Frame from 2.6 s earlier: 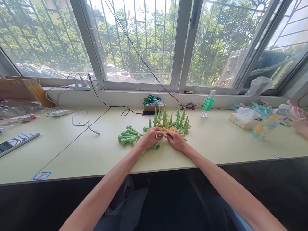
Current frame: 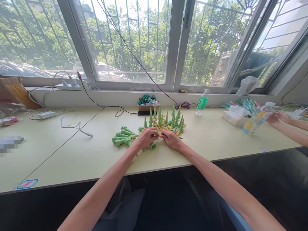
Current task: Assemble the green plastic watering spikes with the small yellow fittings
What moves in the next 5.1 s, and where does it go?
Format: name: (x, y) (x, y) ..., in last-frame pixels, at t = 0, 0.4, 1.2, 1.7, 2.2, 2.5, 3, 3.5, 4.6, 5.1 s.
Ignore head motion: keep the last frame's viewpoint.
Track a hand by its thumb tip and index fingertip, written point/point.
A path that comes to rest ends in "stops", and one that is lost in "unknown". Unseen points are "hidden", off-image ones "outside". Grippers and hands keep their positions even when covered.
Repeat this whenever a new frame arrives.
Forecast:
left hand: (158, 135)/(159, 138) (158, 136)/(158, 139) (157, 136)/(157, 139) (157, 136)/(157, 139) (158, 136)/(158, 139) (158, 135)/(159, 132) (153, 127)/(153, 128) (144, 127)/(145, 126) (145, 128)/(144, 128) (146, 128)/(146, 130)
right hand: (161, 135)/(163, 139) (161, 136)/(163, 139) (161, 135)/(164, 139) (161, 136)/(163, 139) (161, 135)/(163, 139) (160, 135)/(161, 138) (160, 135)/(163, 139) (159, 137)/(163, 141) (160, 138)/(158, 134) (160, 138)/(157, 132)

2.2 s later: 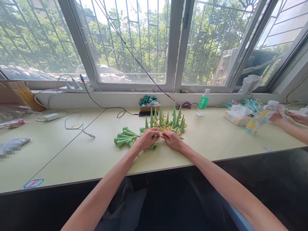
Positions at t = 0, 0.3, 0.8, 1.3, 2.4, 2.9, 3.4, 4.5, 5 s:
left hand: (159, 136)/(159, 139) (159, 135)/(160, 132) (154, 128)/(154, 128) (145, 127)/(146, 126) (146, 129)/(146, 129) (148, 129)/(148, 130) (149, 130)/(150, 132) (153, 127)/(155, 128) (159, 135)/(160, 131)
right hand: (162, 136)/(164, 139) (161, 135)/(162, 138) (161, 135)/(164, 139) (160, 138)/(164, 141) (161, 138)/(159, 135) (161, 139)/(158, 133) (161, 139)/(157, 131) (164, 132)/(165, 135) (168, 129)/(167, 132)

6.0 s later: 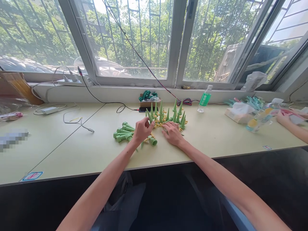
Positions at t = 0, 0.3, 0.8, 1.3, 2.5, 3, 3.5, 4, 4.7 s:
green plastic watering spike: (150, 117) (151, 117) (152, 119) (155, 127) (151, 120) (151, 120) (155, 128) (155, 128) (154, 126)
right hand: (163, 130)/(162, 127) (160, 132)/(158, 130) (159, 134)/(157, 131) (160, 134)/(157, 133) (159, 137)/(157, 139) (161, 133)/(160, 136) (162, 130)/(160, 131) (162, 130)/(160, 132) (162, 131)/(161, 133)

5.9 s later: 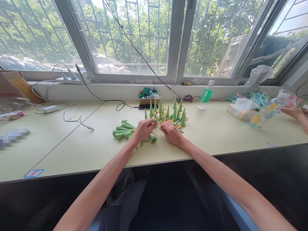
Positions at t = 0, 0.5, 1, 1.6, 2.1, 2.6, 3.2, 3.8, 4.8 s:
green plastic watering spike: (154, 124) (156, 127) (156, 123) (157, 123) (158, 124) (159, 122) (159, 126) (160, 130) (159, 129)
left hand: (157, 123)/(155, 126) (158, 124)/(155, 128) (158, 125)/(154, 128) (156, 128)/(153, 130) (153, 128)/(160, 124) (155, 122)/(157, 122) (159, 124)/(159, 119) (160, 128)/(158, 122) (159, 126)/(158, 122)
right hand: (162, 128)/(161, 132) (160, 130)/(160, 131) (160, 131)/(159, 131) (162, 128)/(160, 129) (163, 127)/(161, 127) stops

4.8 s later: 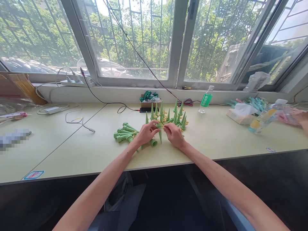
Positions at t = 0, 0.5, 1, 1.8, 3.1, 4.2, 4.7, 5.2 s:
left hand: (160, 129)/(159, 125) (159, 129)/(159, 123) (161, 133)/(162, 126) (162, 133)/(162, 125) (158, 123)/(158, 133) (161, 133)/(155, 138) (161, 134)/(154, 139) (161, 133)/(160, 136)
right hand: (165, 128)/(163, 129) (163, 130)/(162, 127) (164, 128)/(165, 133) (165, 127)/(167, 133) (170, 126)/(168, 128) (165, 128)/(168, 134) stops

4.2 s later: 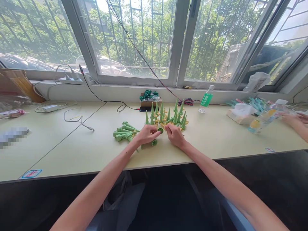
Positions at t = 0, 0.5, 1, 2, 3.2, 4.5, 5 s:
left hand: (161, 132)/(155, 138) (161, 133)/(154, 138) (161, 132)/(160, 136) (162, 132)/(160, 130) (160, 124)/(157, 132) (162, 131)/(160, 126) (162, 131)/(162, 125)

